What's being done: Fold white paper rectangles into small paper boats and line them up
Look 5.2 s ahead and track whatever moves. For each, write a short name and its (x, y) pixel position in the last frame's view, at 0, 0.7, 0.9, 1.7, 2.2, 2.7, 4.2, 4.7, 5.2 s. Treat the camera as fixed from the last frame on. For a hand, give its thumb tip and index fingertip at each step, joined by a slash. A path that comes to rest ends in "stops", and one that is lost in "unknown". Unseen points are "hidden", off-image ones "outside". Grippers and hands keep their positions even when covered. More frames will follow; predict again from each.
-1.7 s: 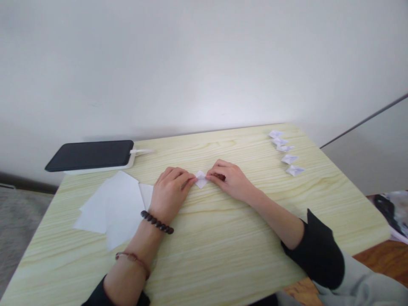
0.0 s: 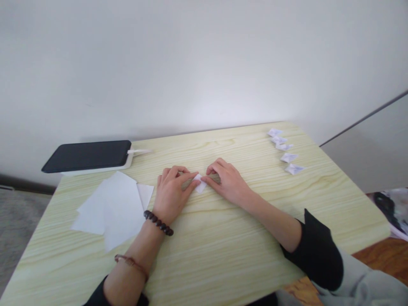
folded white paper boat: (200, 184) (200, 176) (200, 177) (201, 176) (200, 175) (199, 182) (198, 171) (204, 177) (202, 177)
right hand: (203, 178)/(207, 177) (205, 177)/(205, 183) (205, 177)/(207, 184) (206, 175)/(210, 185) (206, 175)/(210, 185) (204, 183)/(209, 190) (205, 177)/(206, 178) (209, 176)/(204, 179) (206, 181)/(203, 181)

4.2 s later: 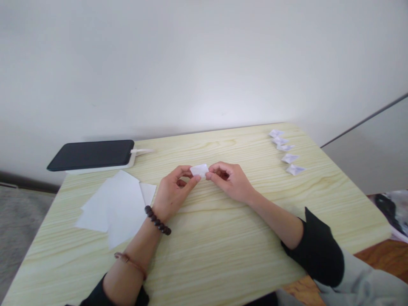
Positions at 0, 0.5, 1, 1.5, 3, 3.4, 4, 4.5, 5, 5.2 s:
folded white paper boat: (200, 171) (206, 177) (204, 177) (203, 175) (204, 177) (203, 175) (202, 173) (201, 173) stops
left hand: (200, 176)/(196, 172) (198, 179)/(203, 177) (199, 181)/(202, 179) (199, 179)/(199, 181) (198, 176)/(203, 175) (201, 178)/(203, 173) (197, 174)/(199, 175) stops

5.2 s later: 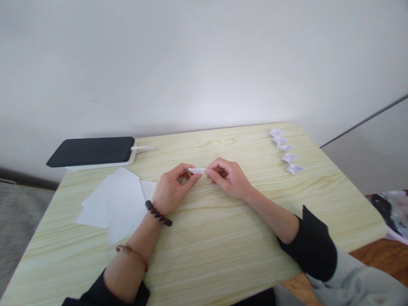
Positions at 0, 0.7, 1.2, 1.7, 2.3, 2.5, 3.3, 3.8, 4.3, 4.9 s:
left hand: (202, 175)/(197, 171) (197, 167)/(193, 163) (201, 173)/(197, 169) (203, 175)/(201, 169) (204, 176)/(202, 166) (203, 175)/(201, 165) (201, 170)/(199, 164) (201, 170)/(200, 165) (199, 168)/(199, 167) (203, 172)/(199, 163)
right hand: (207, 172)/(209, 176) (204, 175)/(204, 178) (201, 181)/(202, 179) (206, 176)/(205, 170) (206, 174)/(206, 175) (203, 174)/(203, 174) (208, 172)/(202, 175) (206, 174)/(201, 175) (205, 176)/(206, 178) (204, 172)/(204, 177)

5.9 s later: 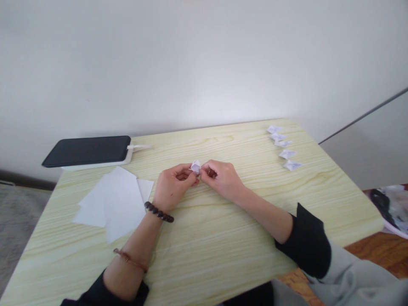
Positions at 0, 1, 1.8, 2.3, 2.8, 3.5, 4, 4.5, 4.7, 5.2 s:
folded white paper boat: (196, 167) (196, 168) (195, 170) (194, 171) (195, 169) (197, 167) (198, 166) (198, 169) (196, 171) (198, 175)
right hand: (201, 172)/(203, 177) (204, 170)/(196, 168) (200, 172)/(201, 173) (200, 172)/(202, 176) (198, 175)/(200, 169) (200, 172)/(201, 168) (202, 170)/(202, 164) (200, 171)/(199, 168) (199, 173)/(198, 172) (200, 174)/(199, 175)

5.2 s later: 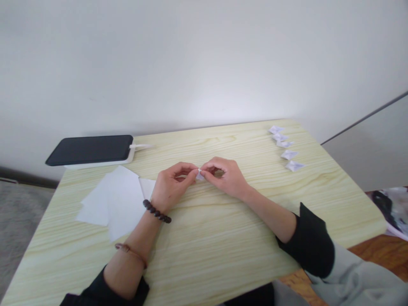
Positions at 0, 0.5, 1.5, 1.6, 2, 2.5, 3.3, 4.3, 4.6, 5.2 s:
folded white paper boat: (200, 175) (200, 175) (197, 165) (197, 163) (201, 165) (199, 165) (198, 167) stops
left hand: (201, 172)/(198, 171) (201, 173)/(200, 172) (190, 162)/(189, 162) (188, 161)/(187, 162) (197, 172)/(198, 166) (195, 172)/(196, 170) (197, 172)/(192, 170) (198, 174)/(200, 171) (197, 172)/(199, 168) (196, 171)/(195, 170)
right hand: (201, 174)/(201, 175) (202, 173)/(202, 176) (207, 164)/(208, 165) (208, 163)/(208, 164) (209, 162)/(208, 164) (208, 169)/(204, 162) (203, 170)/(206, 172) (204, 170)/(204, 169) (206, 173)/(200, 170) (203, 172)/(200, 174)

